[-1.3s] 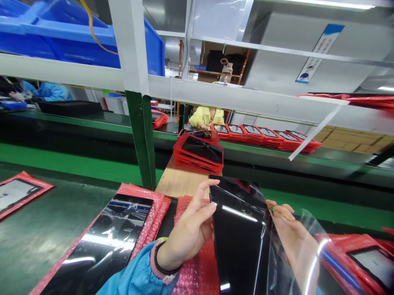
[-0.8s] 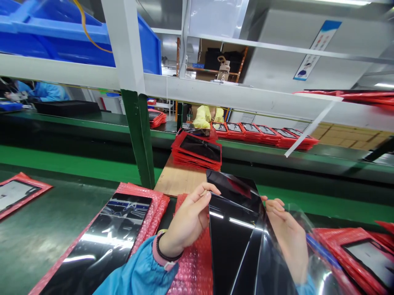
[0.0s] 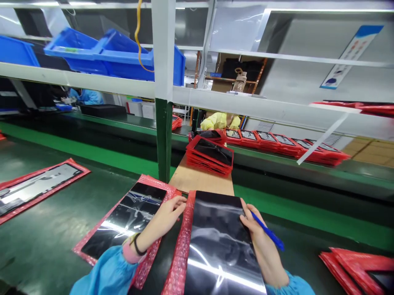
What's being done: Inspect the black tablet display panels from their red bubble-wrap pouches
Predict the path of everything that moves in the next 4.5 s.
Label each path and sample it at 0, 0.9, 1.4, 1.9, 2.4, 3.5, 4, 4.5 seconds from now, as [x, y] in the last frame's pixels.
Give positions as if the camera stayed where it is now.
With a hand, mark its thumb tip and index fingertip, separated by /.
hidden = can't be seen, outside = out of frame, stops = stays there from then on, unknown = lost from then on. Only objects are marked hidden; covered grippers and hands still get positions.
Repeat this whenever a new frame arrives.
blue pen: [267, 231] [255, 247] [265, 258] [275, 288] [260, 280] [316, 282] [320, 244] [304, 239]
black tablet display panel: [222, 246] [198, 246] [128, 229] [135, 223] [145, 207] stops
black tablet display panel: hidden [209, 252] [209, 252] [209, 252] [209, 252] [214, 226] [244, 200] [248, 189]
red bubble-wrap pouch: [183, 250] [195, 249] [130, 230] [136, 227] [144, 208] stops
left hand: [192, 205]/[191, 202] [184, 212]/[181, 210] [137, 190]/[139, 199] [144, 185]/[140, 181] [187, 221]/[187, 214] [212, 206]/[214, 186] [233, 207]/[251, 211] [250, 222]/[258, 233]
right hand: [242, 212]/[246, 204] [250, 229]/[247, 219] [251, 230]/[247, 221] [228, 255]/[238, 275] [222, 265]/[238, 283] [295, 250]/[272, 237] [313, 220]/[263, 201] [279, 208]/[250, 195]

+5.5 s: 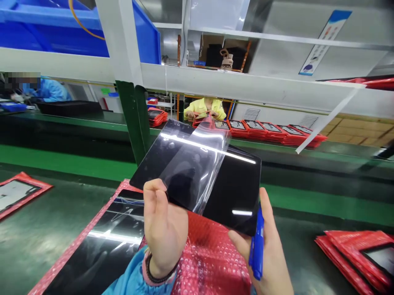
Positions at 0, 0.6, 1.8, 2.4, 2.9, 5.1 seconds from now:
blue pen: [258, 242] [287, 260] [311, 274] [318, 277] [292, 283] [316, 227]
black tablet display panel: [200, 176] [211, 186] [196, 208] [207, 222] [208, 227] [257, 233]
left hand: [159, 189]/[166, 188] [151, 176]/[155, 174] unknown
right hand: [227, 225]/[261, 188] [255, 244]/[260, 189] [274, 244]/[262, 224] [266, 235]/[255, 232] [240, 253]/[237, 221] [293, 226]/[301, 213]

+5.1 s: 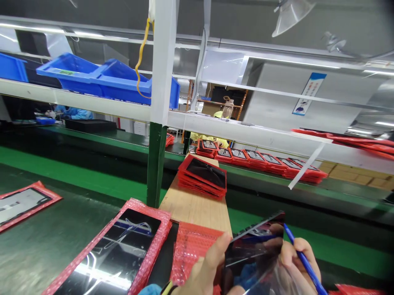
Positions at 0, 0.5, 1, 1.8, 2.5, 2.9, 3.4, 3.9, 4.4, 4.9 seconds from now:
blue pen: [305, 261] [299, 265] [312, 274] [325, 289] [274, 273] [242, 273] [243, 282] [259, 292] [254, 284] outside
black tablet display panel: [255, 266] [238, 262] [235, 263] [236, 270] outside outside outside [114, 278] [103, 266] [119, 256]
red bubble-wrap pouch: [192, 250] [192, 250] [192, 250] [192, 250] [192, 250] [192, 250] outside [114, 285] [103, 274] [117, 261]
right hand: [285, 257]/[293, 247] [269, 246]/[274, 235] [277, 244]/[278, 237] [278, 242]/[289, 243] [249, 254]/[252, 239] [228, 263]/[232, 250] [230, 266]/[232, 251] [256, 276]/[246, 259] [250, 270]/[242, 256] [257, 286]/[240, 290]

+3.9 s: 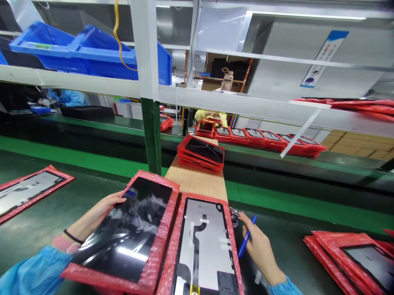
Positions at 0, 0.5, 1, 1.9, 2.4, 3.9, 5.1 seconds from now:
blue pen: [247, 237] [243, 232] [258, 255] [258, 264] [258, 258] [285, 232] [287, 237]
black tablet display panel: [128, 228] [119, 222] [129, 211] stops
black tablet display panel: [205, 248] [205, 248] [205, 248] [205, 248] [211, 249] [241, 193] [217, 184]
red bubble-wrap pouch: [128, 232] [120, 227] [130, 212] stops
left hand: [131, 199]/[134, 193] [124, 195]/[128, 189] [170, 219]/[172, 211] [182, 219]/[182, 211] [209, 226]/[208, 213] [217, 203]/[224, 207] [171, 170]/[174, 168]
right hand: [245, 227]/[238, 216] [241, 223]/[235, 214] [243, 230]/[229, 234] [228, 248]/[241, 269] [241, 238]/[238, 254] [271, 225]/[253, 209] [267, 218]/[263, 200]

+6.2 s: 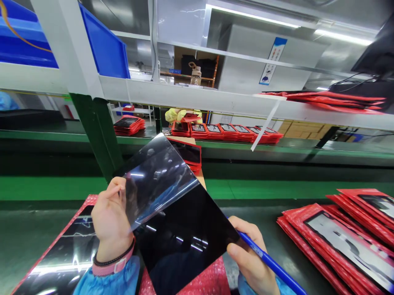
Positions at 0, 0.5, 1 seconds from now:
blue pen: [271, 262] [267, 257] [264, 251]
black tablet display panel: [175, 215] [176, 220] [180, 229]
right hand: [230, 245]/[224, 238] [229, 236]/[223, 238] [227, 231]/[219, 238]

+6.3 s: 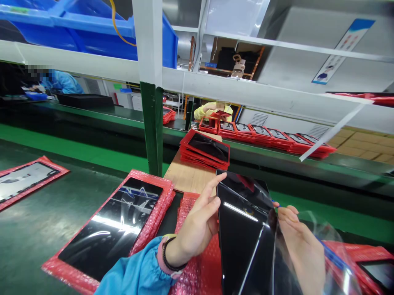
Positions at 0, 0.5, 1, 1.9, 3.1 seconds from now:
blue pen: [328, 254] [322, 243] [281, 242] [236, 240] [264, 247]
black tablet display panel: [249, 238] [254, 236] [256, 238] [203, 255] [112, 225]
red bubble-wrap pouch: [202, 266] [202, 266] [202, 266] [201, 255] [113, 229]
left hand: [222, 196]/[222, 174] [218, 206]/[223, 181] [217, 201]/[229, 183] [186, 236]/[179, 233] [110, 193]/[112, 188]
right hand: [285, 219]/[293, 212] [287, 222]/[303, 217] unknown

